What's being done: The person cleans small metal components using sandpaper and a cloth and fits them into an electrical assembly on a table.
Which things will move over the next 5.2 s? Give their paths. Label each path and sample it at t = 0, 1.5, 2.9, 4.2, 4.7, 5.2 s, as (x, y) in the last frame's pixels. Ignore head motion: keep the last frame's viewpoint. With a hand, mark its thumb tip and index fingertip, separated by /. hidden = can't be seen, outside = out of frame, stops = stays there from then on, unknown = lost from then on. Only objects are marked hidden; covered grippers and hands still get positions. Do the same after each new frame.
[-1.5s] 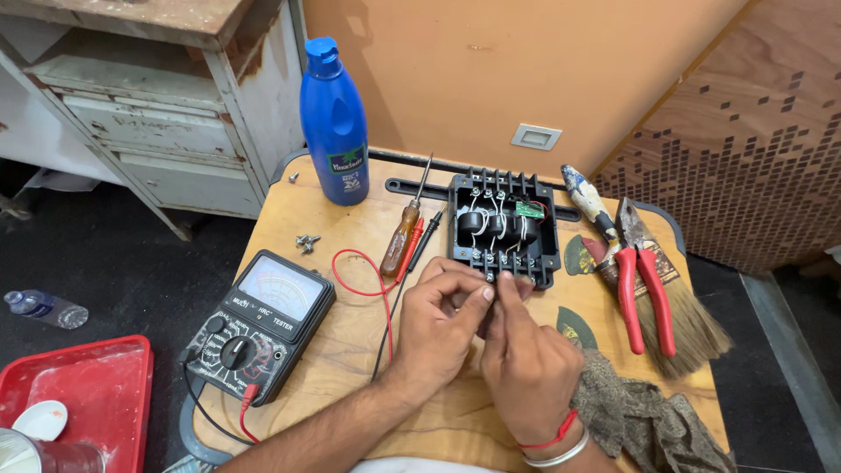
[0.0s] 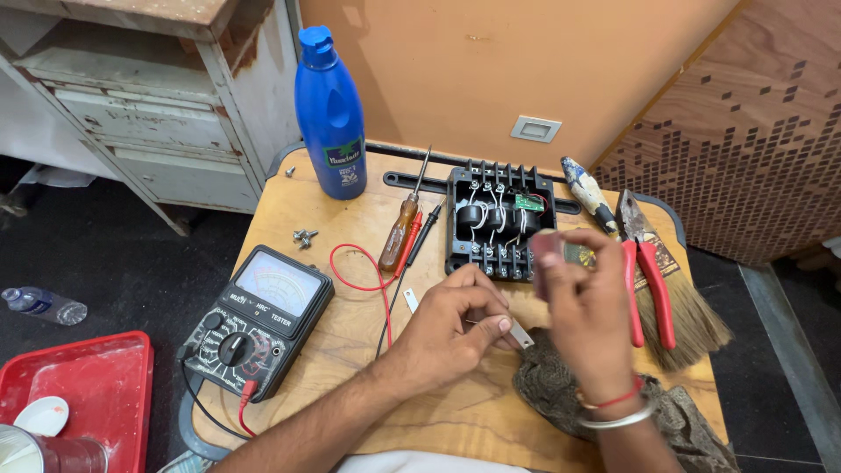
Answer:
grey-brown cloth: (618, 407) (618, 407) (618, 407) (556, 354) (569, 354) (562, 356)
dark red sandpaper piece: (545, 259) (522, 306) (534, 297) hidden hidden hidden
left hand: (502, 324)/(498, 329) (499, 303)/(504, 297) (513, 317)/(513, 318) (507, 317)/(507, 287) (507, 309)/(517, 310) (508, 317)/(514, 310)
right hand: (547, 259)/(566, 240) (527, 297)/(545, 284) (527, 279)/(544, 269) (546, 337)/(524, 298) (567, 323)/(557, 295) (560, 339)/(548, 319)

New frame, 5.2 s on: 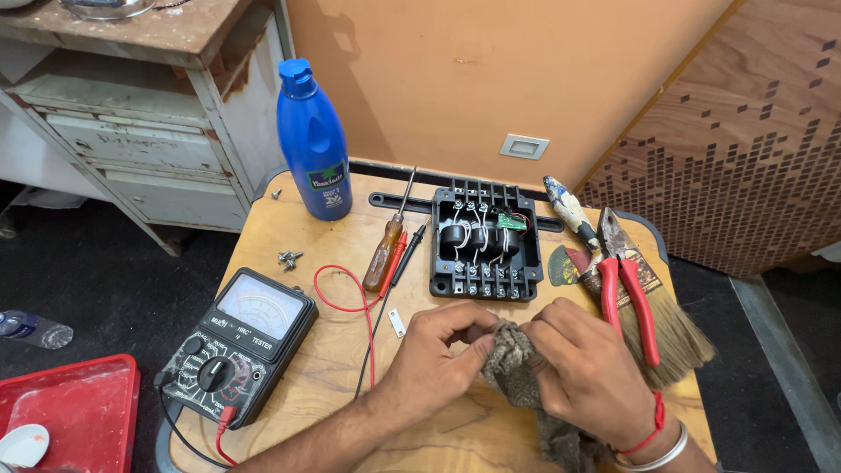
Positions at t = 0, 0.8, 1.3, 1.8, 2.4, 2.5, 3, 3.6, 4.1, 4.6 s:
grey-brown cloth: (532, 384) (533, 398) (535, 400) (646, 403) (599, 431) (599, 431) (599, 431) (599, 431) (562, 355) (618, 374)
dark red sandpaper piece: hidden hidden hidden (534, 372) (534, 372) (534, 372) (533, 339) (522, 329) (511, 318) (500, 308)
small flat metal strip: hidden hidden hidden (484, 310) (485, 307) (487, 306) (500, 360) (495, 330) (485, 318) (474, 307)
left hand: (493, 340)/(499, 332) (496, 337)/(497, 344) (498, 345)/(499, 348) (463, 304)/(467, 308) (467, 300)/(468, 307) (467, 300)/(470, 307) (494, 341)/(491, 347) (483, 316)/(486, 317) (512, 321)/(517, 324) (462, 290)/(468, 291)
right hand: (545, 360)/(532, 340) (515, 368)/(537, 353) (521, 376)/(535, 356) (695, 381)/(688, 366) (611, 393)/(616, 361) (559, 384)/(578, 361) (547, 330)/(543, 326) (581, 396)/(589, 339) (567, 343)/(536, 290) (603, 338)/(576, 316)

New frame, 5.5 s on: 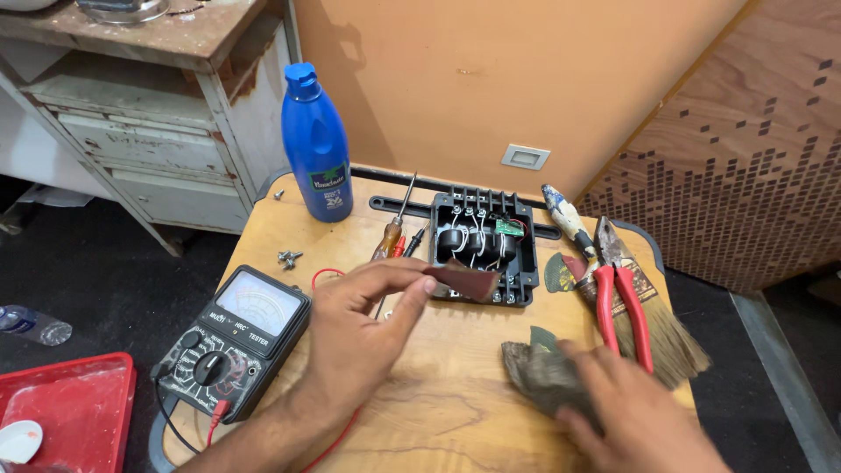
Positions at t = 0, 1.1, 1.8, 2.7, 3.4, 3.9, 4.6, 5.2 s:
black electrical assembly box: (482, 247) (482, 247) (488, 253) (527, 255) (484, 272) (468, 272) (479, 274) (483, 273)
grey-brown cloth: (552, 378) (644, 432) stops
dark red sandpaper piece: (465, 280) (555, 295) stops
small flat metal strip: hidden (544, 203) (473, 195) hidden hidden hidden (474, 347) (474, 355)
left hand: (428, 286)/(429, 277) (453, 349)/(447, 345) (452, 346)/(443, 339) (445, 338)/(439, 334) (431, 315)/(415, 313) (431, 301)/(422, 295) (444, 300)/(444, 295) (446, 286)/(455, 287)
right hand: (564, 413)/(569, 336) (551, 223)/(551, 204) (501, 223)/(473, 189) (564, 249)/(597, 246) (514, 331)/(548, 299) (534, 323)/(550, 300) (482, 364)/(488, 363) (482, 367)/(499, 371)

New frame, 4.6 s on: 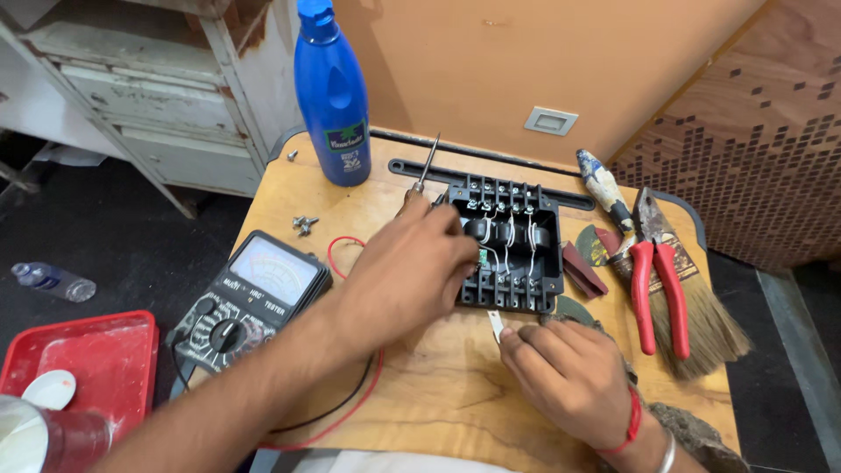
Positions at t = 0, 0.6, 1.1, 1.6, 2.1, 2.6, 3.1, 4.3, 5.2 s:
small flat metal strip: (497, 323) (496, 332) (496, 332) (497, 336) (492, 340) (492, 342) (489, 346) (489, 310) (488, 309)
left hand: (466, 272)/(466, 267) (467, 258)/(476, 259) (462, 253)/(468, 245) (455, 259)/(473, 265) (453, 256)/(465, 260) (458, 253)/(472, 253) (464, 262)/(473, 248) (463, 265)/(471, 265) (458, 261)/(456, 253)
right hand: (504, 342)/(512, 342) (504, 344)/(523, 350) (501, 347)/(518, 346) (502, 349)/(517, 346) (500, 355)/(512, 349) (499, 357)/(511, 352) (494, 359)/(508, 354) (496, 329)/(504, 336) (494, 329)/(494, 322)

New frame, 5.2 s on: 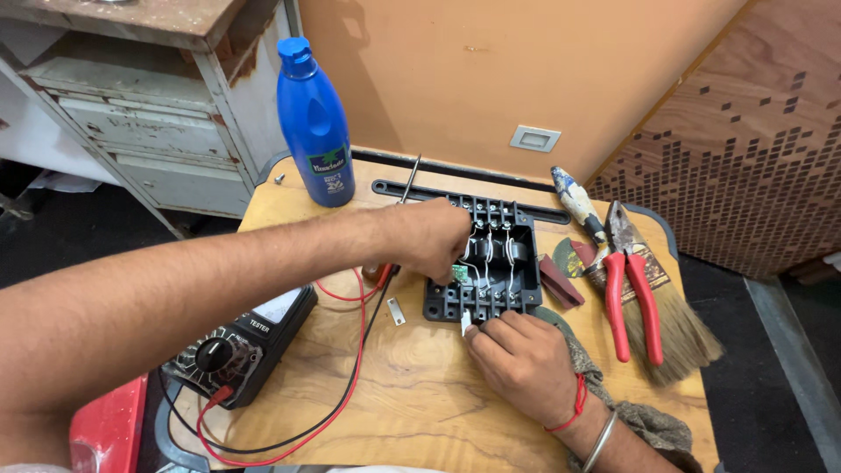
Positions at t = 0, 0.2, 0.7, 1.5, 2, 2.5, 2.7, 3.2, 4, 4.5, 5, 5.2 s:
small flat metal strip: (467, 322) (468, 321) (468, 320) (474, 319) (472, 321) (473, 314) (472, 307) stops
left hand: (438, 277)/(437, 270) (435, 271)/(452, 274) (452, 277)/(456, 272) (444, 283)/(460, 282) (456, 287)/(467, 289) (450, 289)/(456, 286) (448, 292)/(450, 287) (455, 286)/(458, 284) (387, 308)/(394, 299) (332, 236)/(330, 226) (287, 241)/(303, 230) (292, 238)/(303, 229)
right hand: (473, 342)/(472, 335) (474, 342)/(474, 334) (473, 342)/(475, 334) (478, 338)/(485, 345) (478, 347)/(478, 343) (480, 343)/(475, 323) (479, 338)/(476, 321) (472, 325)/(485, 325) (472, 323)/(484, 324) (478, 326)/(491, 326) stops

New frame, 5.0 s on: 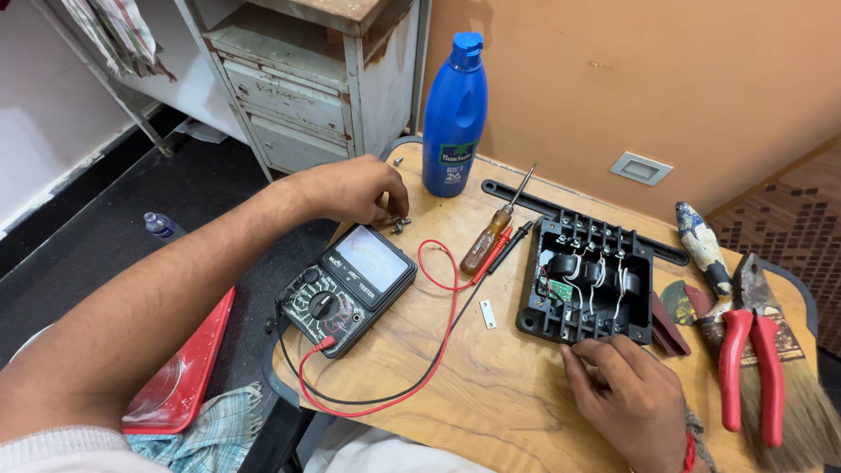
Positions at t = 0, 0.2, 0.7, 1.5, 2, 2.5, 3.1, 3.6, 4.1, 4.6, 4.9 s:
grey-brown cloth: (696, 440) (696, 440) (696, 440) (696, 440) (696, 440) (696, 440) outside (719, 443) (699, 441) (699, 452) (691, 443)
small metal screw: hidden (395, 220) (421, 207) (700, 358) (676, 361) (644, 385) (631, 403) (631, 403) hidden hidden hidden
small square metal washer: hidden hidden (420, 207) (595, 355) (594, 357) (573, 329) (578, 336) (633, 358) hidden hidden hidden
left hand: (387, 223)/(402, 215) (391, 221)/(402, 215) (419, 211)/(424, 207) (581, 352)/(582, 355) (586, 362)/(595, 355) (561, 333)/(583, 328) (568, 334)/(587, 334) (613, 370)/(622, 357) (635, 380)/(637, 351) (635, 389)/(627, 381) (641, 380)/(640, 366)
right hand: (564, 350)/(580, 351) (565, 351)/(580, 353) (566, 354)/(581, 353) (599, 366)/(612, 344) (602, 372)/(605, 354) (588, 393)/(589, 376) (619, 394)/(630, 368) (695, 383)/(705, 373) (645, 378)/(649, 343) (653, 384)/(672, 378) (653, 374)/(688, 361)

